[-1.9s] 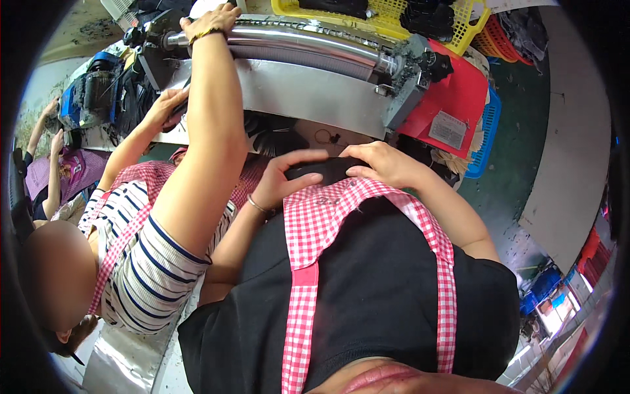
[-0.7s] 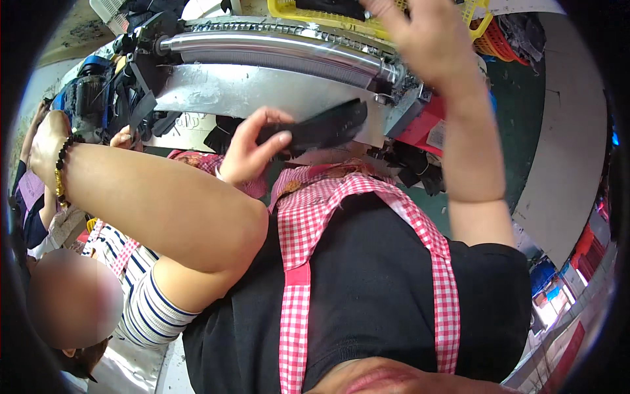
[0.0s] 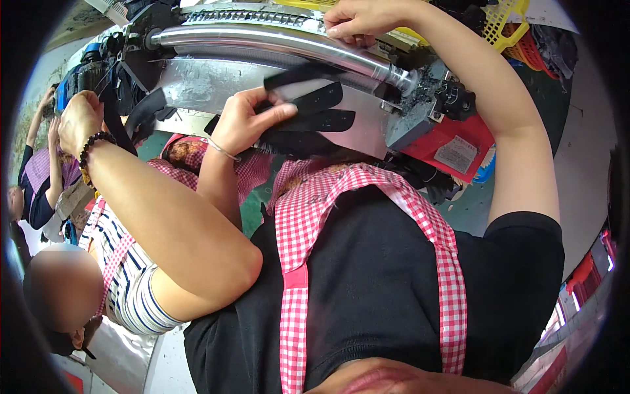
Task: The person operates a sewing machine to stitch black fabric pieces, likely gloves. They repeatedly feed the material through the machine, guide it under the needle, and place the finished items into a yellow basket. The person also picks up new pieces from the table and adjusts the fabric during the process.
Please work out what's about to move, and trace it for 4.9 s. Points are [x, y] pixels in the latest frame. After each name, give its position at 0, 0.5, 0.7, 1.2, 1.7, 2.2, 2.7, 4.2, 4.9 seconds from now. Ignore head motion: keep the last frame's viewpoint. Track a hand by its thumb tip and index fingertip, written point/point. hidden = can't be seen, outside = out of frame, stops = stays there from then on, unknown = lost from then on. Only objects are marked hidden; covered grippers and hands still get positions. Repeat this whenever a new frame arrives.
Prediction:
stack of black fabric strips: [300, 116] [304, 118] [305, 125] [310, 125] [301, 124] [301, 126] [307, 121] [314, 87] [339, 13]
left hand: [286, 107]/[279, 109] [301, 97]/[293, 93] [289, 102]/[286, 98] [283, 107]/[282, 96] [279, 93]/[268, 97] [283, 109]/[278, 107] [287, 118]/[281, 108] [293, 84]/[275, 78] [262, 101]/[258, 99]
right hand: [330, 39]/[339, 39] [329, 29]/[324, 29] [345, 39]/[342, 32] [343, 31]/[342, 28] [327, 23]/[335, 31] [341, 36]/[342, 32] [340, 19]/[330, 21] [332, 26]/[335, 32] [361, 19]/[354, 7]

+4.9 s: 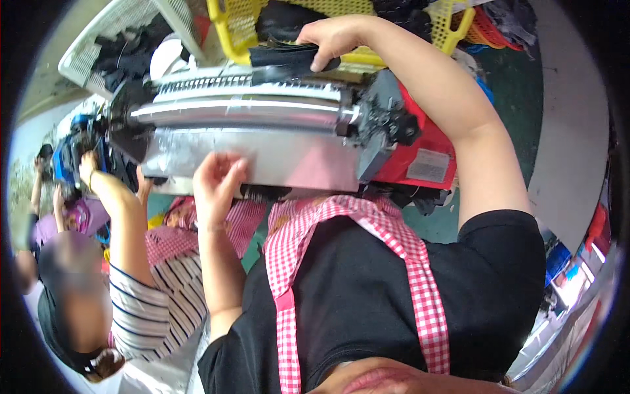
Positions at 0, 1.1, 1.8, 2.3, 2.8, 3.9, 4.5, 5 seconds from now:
stack of black fabric strips: [290, 61] [363, 73] hidden hidden hidden hidden hidden hidden
bundle of black fabric strips: hidden hidden [409, 196] [402, 185] [341, 222] [318, 180] [335, 172] [325, 179]
left hand: [241, 159]/[238, 157] [292, 210]/[312, 53] [420, 237]/[443, 215] [389, 182]/[411, 172] [338, 220]/[346, 211] [309, 212]/[313, 190] [314, 194]/[313, 160] [309, 181]/[307, 152]
right hand: [311, 62]/[303, 50] [354, 253]/[349, 168] [372, 252]/[372, 238] [392, 214]/[394, 203] [358, 224]/[361, 219] [387, 182]/[391, 175] [371, 184]/[371, 170] [350, 175]/[349, 165]

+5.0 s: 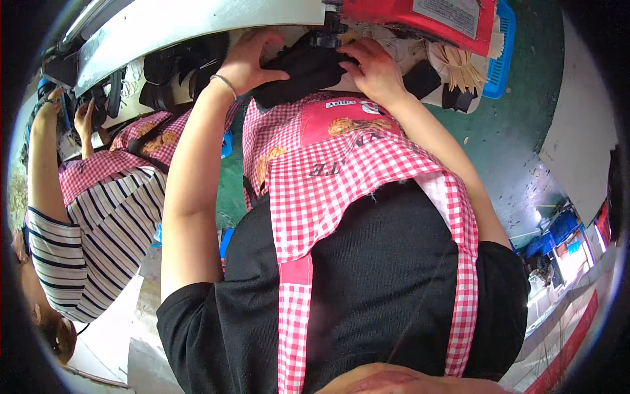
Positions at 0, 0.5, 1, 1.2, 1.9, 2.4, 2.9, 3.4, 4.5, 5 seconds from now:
bundle of black fabric strips: [305, 71] [299, 70] [306, 66] [308, 68] [303, 65] [289, 67] [279, 65] [282, 61] [283, 87] [305, 74]
left hand: [283, 77]/[279, 39] [276, 66]/[275, 46] [278, 64]/[272, 40] [295, 85]/[293, 55] [287, 78]/[289, 55] [260, 53]/[258, 46] [240, 45]/[229, 33] [269, 52]/[251, 29] [260, 78]/[255, 67] [304, 87]/[296, 63]
right hand: [343, 65]/[340, 51] [333, 46]/[333, 37] [347, 67]/[343, 58] [337, 73]/[336, 67] [325, 64]/[332, 54] [320, 55]/[326, 41] [309, 43]/[303, 31] [301, 36]/[301, 31] [305, 79]/[298, 65] [315, 90]/[305, 79]

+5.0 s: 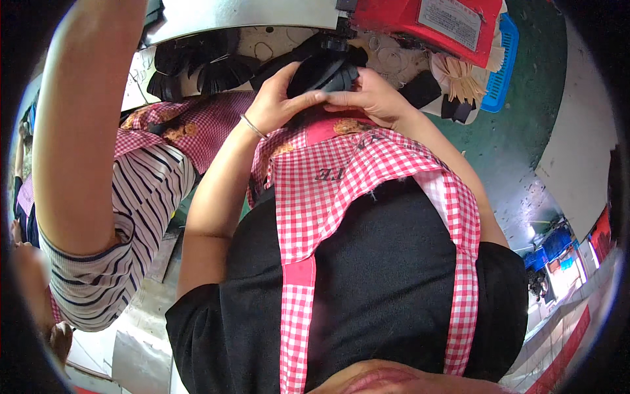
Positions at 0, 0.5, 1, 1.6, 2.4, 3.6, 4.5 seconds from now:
bundle of black fabric strips: [321, 79] [322, 83] [324, 78] [323, 79] [342, 83] stops
left hand: [319, 91]/[311, 68] [305, 79]/[311, 70] [324, 91]/[323, 77] [311, 70]/[319, 72] [342, 77]/[337, 67] [339, 74]/[340, 63] [339, 79]/[341, 66]
right hand: [329, 95]/[320, 83] [338, 87]/[335, 76] [338, 88]/[336, 72] [340, 84]/[337, 67] [358, 81]/[360, 77] [370, 79]/[370, 72] [366, 81]/[371, 76]

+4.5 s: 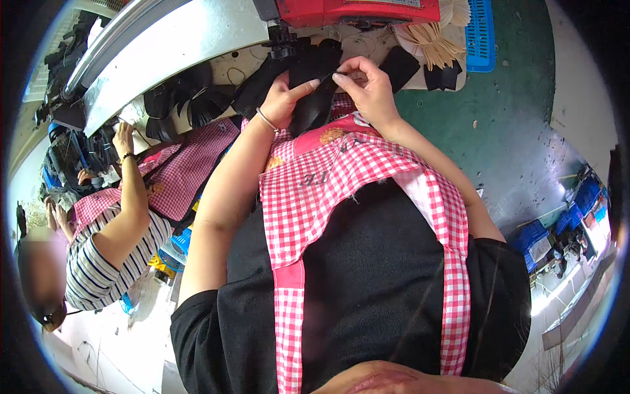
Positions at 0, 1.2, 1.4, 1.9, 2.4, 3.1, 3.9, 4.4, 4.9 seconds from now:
bundle of black fabric strips: [313, 84] [321, 82] [320, 82] [322, 80] [317, 85] [328, 73] [274, 83] [282, 83] [283, 83]
narrow black fabric strip: hidden [360, 115] [361, 114] [360, 112] [355, 109] [356, 107] [375, 64] [357, 61] [356, 62]
left hand: [312, 83]/[312, 69] [313, 82]/[319, 70] [309, 76]/[319, 70] [324, 86]/[325, 69] [315, 80]/[313, 64] [333, 81]/[332, 66] [279, 94]/[284, 85] [288, 94]/[294, 83] [291, 94]/[296, 80]
right hand: [337, 78]/[342, 71] [336, 78]/[334, 76] [341, 76]/[337, 78] [345, 72]/[342, 69] [346, 69]/[344, 70] [341, 77]/[343, 73] [384, 63]/[392, 45] [383, 55]/[379, 38] [382, 49]/[370, 34]

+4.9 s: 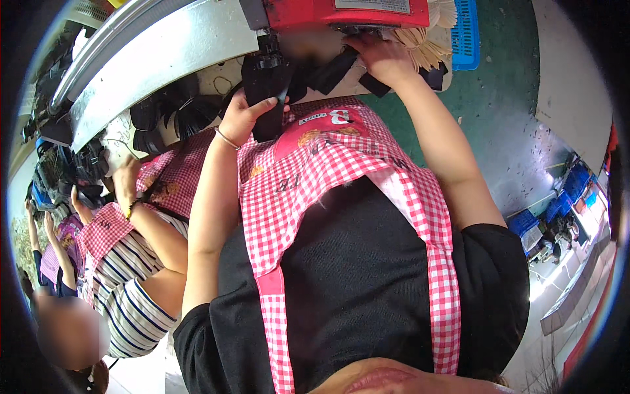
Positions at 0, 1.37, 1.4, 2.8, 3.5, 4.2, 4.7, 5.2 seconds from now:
bundle of black fabric strips: [266, 93] [291, 86] [289, 86] [279, 88] [262, 118] [254, 143] [177, 97] [183, 91]
narrow black fabric strip: [337, 67] [351, 73] [350, 73] hidden [339, 63] stops
left hand: [274, 103]/[279, 89] [296, 100]/[300, 83] [295, 100]/[298, 83] [288, 94]/[291, 83] [275, 142]/[284, 119] [248, 160]/[242, 137] [157, 128]/[157, 119] [160, 112]/[159, 102]
right hand: [362, 53]/[350, 39] [381, 53]/[369, 41] [377, 55]/[363, 44] [347, 96]/[341, 90] [269, 102]/[262, 91] [271, 142]/[258, 121] [85, 98]/[72, 63] [121, 39]/[143, 1]

